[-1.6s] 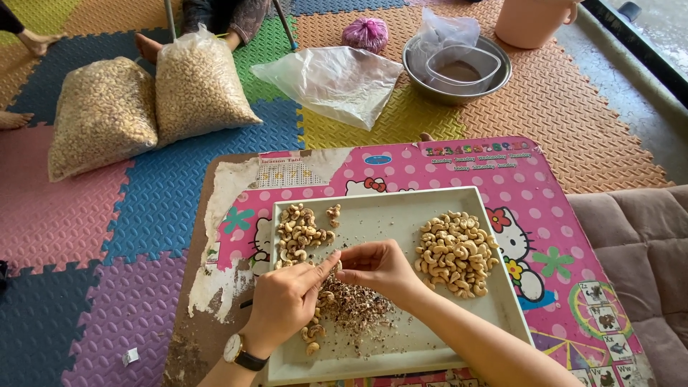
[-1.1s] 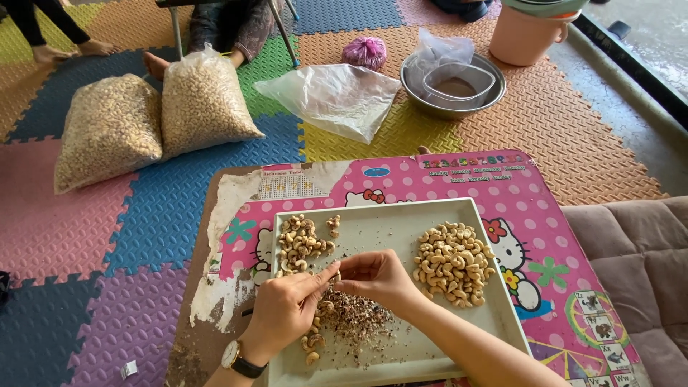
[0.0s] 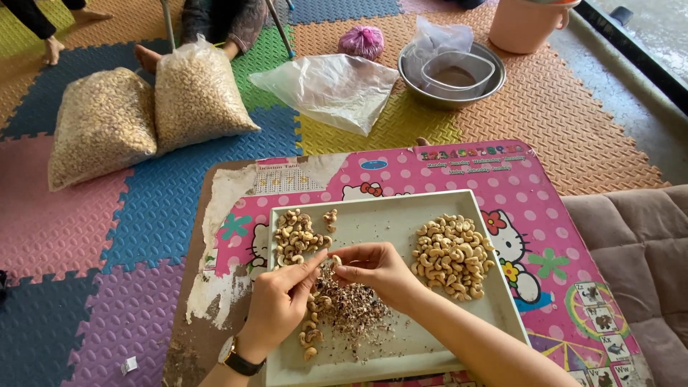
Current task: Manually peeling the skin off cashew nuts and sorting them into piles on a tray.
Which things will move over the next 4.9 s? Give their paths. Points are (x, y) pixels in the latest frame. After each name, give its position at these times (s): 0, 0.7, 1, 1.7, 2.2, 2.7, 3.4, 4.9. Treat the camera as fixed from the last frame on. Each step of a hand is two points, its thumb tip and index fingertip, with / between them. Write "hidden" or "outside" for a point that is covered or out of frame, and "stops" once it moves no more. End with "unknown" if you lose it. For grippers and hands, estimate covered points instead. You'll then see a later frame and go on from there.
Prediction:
right hand: (340, 272)/(332, 255) (339, 278)/(331, 261) (337, 280)/(330, 264) (337, 281)/(331, 266) (344, 267)/(331, 259) (344, 266)/(333, 261) (346, 262)/(341, 256) (343, 275)/(345, 260)

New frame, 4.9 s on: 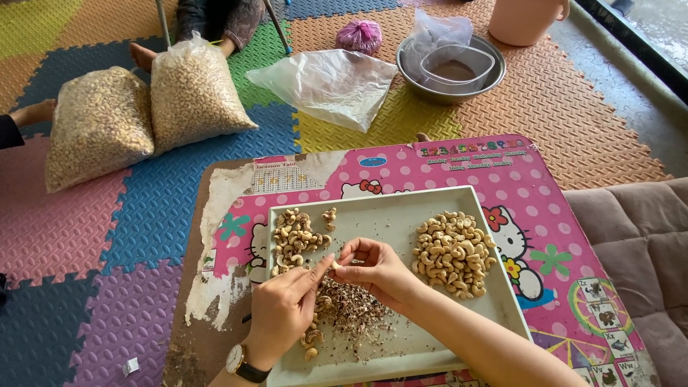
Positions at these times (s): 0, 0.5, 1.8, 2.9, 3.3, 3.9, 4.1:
small black-handled knife: (302, 287) (302, 288) (285, 275) (286, 275) (298, 275) stops
cashew nut: hidden hidden hidden (317, 233) (318, 247) (319, 272) (318, 271)
left hand: (311, 282)/(331, 254) (317, 282)/(330, 255) (309, 262)/(300, 265) (309, 265)/(306, 269) (327, 273)/(321, 275) (327, 281)/(309, 294) (324, 281)/(312, 293)
right hand: (341, 273)/(344, 258) (341, 273)/(340, 251) (439, 249)/(438, 242) (334, 239)/(318, 229) (328, 281)/(314, 260) (334, 291)/(325, 278) (333, 291)/(322, 274)

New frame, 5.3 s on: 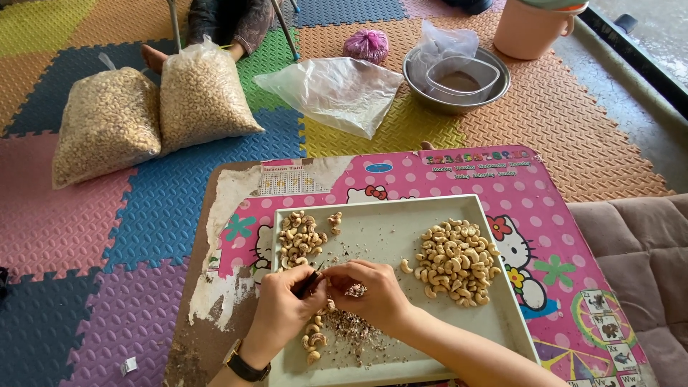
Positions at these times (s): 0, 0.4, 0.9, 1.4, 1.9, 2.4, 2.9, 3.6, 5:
cashew nut: (320, 275) (319, 276) (320, 277) (332, 267) (334, 263) (334, 264) (336, 271) stops
left hand: (328, 289)/(325, 295) (326, 287)/(317, 297) (326, 292)/(323, 298) (318, 274)/(323, 243) (319, 286)/(333, 254) (315, 287)/(334, 259) (311, 290)/(337, 264) (318, 292)/(337, 262) (311, 290)/(338, 266)
right hand: (336, 295)/(325, 273) (334, 295)/(324, 275) (335, 294)/(327, 276) (335, 283)/(332, 265) (338, 279)/(333, 259) (338, 281)/(333, 262) (339, 282)/(335, 264) stops

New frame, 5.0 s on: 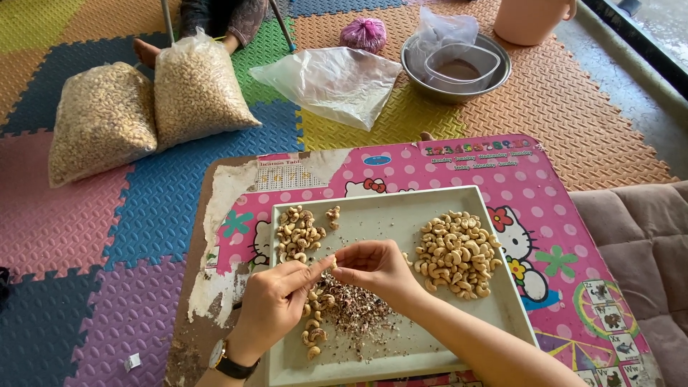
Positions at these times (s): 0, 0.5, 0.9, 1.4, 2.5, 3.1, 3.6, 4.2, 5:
left hand: (308, 283)/(335, 259) (313, 279)/(328, 256) (313, 284)/(333, 256) (309, 285)/(335, 259) (323, 280)/(324, 238) (322, 280)/(327, 240) (317, 276)/(318, 238) (316, 282)/(331, 252) (321, 281)/(331, 252)
right hand: (336, 276)/(332, 261) (338, 277)/(331, 256) (339, 273)/(332, 257) (338, 275)/(333, 260) (338, 272)/(330, 256) (337, 274)/(331, 258) (337, 277)/(329, 258) (344, 269)/(330, 263) (346, 266)/(335, 259)

